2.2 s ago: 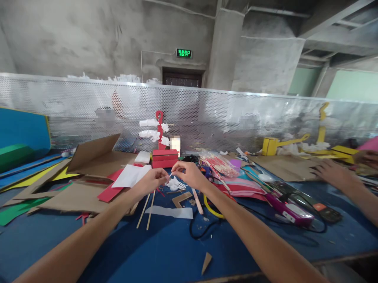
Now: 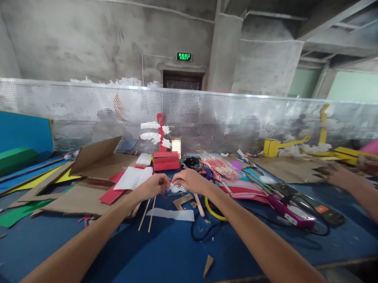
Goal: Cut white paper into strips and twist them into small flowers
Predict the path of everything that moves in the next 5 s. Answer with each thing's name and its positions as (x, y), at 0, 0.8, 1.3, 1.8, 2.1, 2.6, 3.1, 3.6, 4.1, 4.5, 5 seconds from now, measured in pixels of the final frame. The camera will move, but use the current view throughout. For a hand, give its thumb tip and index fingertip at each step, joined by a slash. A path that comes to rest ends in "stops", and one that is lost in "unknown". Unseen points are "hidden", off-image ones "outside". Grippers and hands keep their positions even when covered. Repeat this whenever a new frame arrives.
small twisted white paper piece: (171, 183) (179, 181) (175, 183) hidden hidden hidden hidden hidden hidden hidden hidden
white paper strip: (171, 214) (171, 215) (171, 215) (171, 212) (172, 200) (168, 192) (169, 191) (169, 191) (173, 188) stops
left hand: (168, 186)/(169, 187) (171, 213)/(170, 206) (171, 214)/(168, 213) (171, 210)/(169, 210) (172, 200)/(171, 199) (174, 188)/(169, 193) (174, 188)/(171, 194) (175, 191)/(169, 197) (174, 191)/(171, 194) (172, 188)/(168, 193) (171, 188)/(169, 191)
right hand: (174, 184)/(173, 186) (182, 182)/(183, 183) (177, 184)/(180, 185) (175, 205)/(176, 202) (177, 199)/(176, 198) (174, 190)/(174, 186) (176, 185)/(175, 183) (174, 190)/(172, 186) (177, 188)/(171, 189) (175, 187)/(170, 187) (173, 185)/(172, 187)

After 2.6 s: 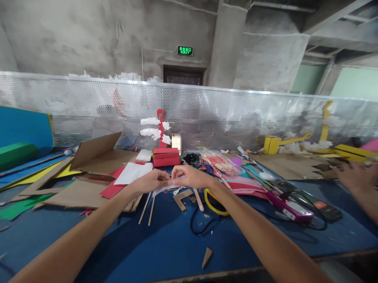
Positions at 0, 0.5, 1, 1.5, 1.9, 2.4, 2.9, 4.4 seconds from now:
white paper strip: (168, 187) (169, 186) (169, 186) (173, 183) (173, 182) (173, 180) (174, 180) (168, 177)
left hand: (174, 183)/(169, 188) (175, 183)/(171, 189) (175, 186)/(170, 192) (174, 186)/(171, 189) (172, 183)/(168, 188) (171, 183)/(169, 186) (173, 185)/(170, 186) (169, 169)/(169, 169)
right hand: (174, 185)/(174, 181) (176, 180)/(175, 179) (174, 185)/(173, 181) (177, 183)/(171, 184) (175, 182)/(170, 182) (173, 180)/(172, 182) (175, 176)/(174, 177) (171, 177)/(171, 178)

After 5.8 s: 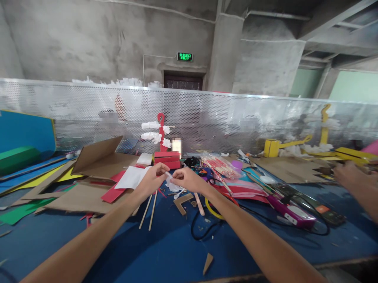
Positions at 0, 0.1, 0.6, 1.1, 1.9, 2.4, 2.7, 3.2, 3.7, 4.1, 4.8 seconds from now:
left hand: (166, 176)/(169, 172) (166, 176)/(169, 172) (165, 178)/(169, 174) (168, 183)/(170, 184) (170, 182)/(169, 184) (172, 180)/(170, 182) stops
right hand: (171, 181)/(173, 184) (171, 182)/(172, 183) (173, 183)/(174, 184) (176, 188)/(176, 187) (173, 190)/(171, 182) (172, 181)/(171, 181) (173, 176)/(171, 177) (174, 174)/(174, 176) (174, 174)/(173, 176) (174, 173)/(174, 176) (172, 177)/(172, 176)

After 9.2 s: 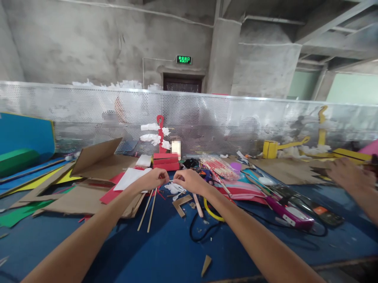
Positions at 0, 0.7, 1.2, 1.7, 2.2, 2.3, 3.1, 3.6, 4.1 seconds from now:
white paper strip: (171, 181) (177, 187) hidden hidden hidden hidden hidden hidden hidden
white paper sheet: (131, 178) (138, 180) (138, 180) (138, 176) (163, 166) (165, 170) (167, 184) (164, 182) (164, 177)
left hand: (167, 180)/(168, 183) (142, 176)/(141, 169) (137, 178)/(136, 169) (133, 170)/(137, 163) (160, 161)/(163, 151) (162, 164)/(167, 155) (173, 171)/(175, 157) (167, 168)/(171, 168) (166, 164)/(165, 161)
right hand: (174, 181)/(175, 183) (182, 192)/(181, 192) (180, 185)/(182, 187) (179, 183)/(181, 185) (174, 176)/(173, 157) (176, 171)/(175, 155) (177, 169)/(175, 164) (197, 188)/(200, 182) (211, 203)/(211, 194)

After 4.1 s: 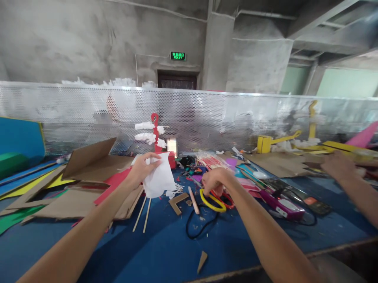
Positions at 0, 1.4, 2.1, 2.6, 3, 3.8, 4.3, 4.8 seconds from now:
white paper sheet: (158, 176) (155, 167) (155, 169) (155, 169) (157, 169) (162, 172) (173, 170) (167, 172)
scissors with yellow and red handles: (213, 198) (179, 173) (177, 174) (176, 173) (181, 169) (185, 165) (193, 160) (184, 164)
left hand: (161, 163)/(160, 160) (156, 156)/(155, 151) (157, 157)/(157, 151) (157, 157)/(157, 151) (156, 160)/(156, 153) (162, 161)/(160, 151) (171, 169)/(168, 154) (169, 172)/(171, 161)
right hand: (207, 199)/(207, 191) (172, 171)/(175, 174) (172, 169)/(173, 175) (169, 170)/(171, 175) (174, 163)/(177, 169) (176, 165)/(180, 160) (184, 159)/(191, 154) (177, 167)/(181, 157)

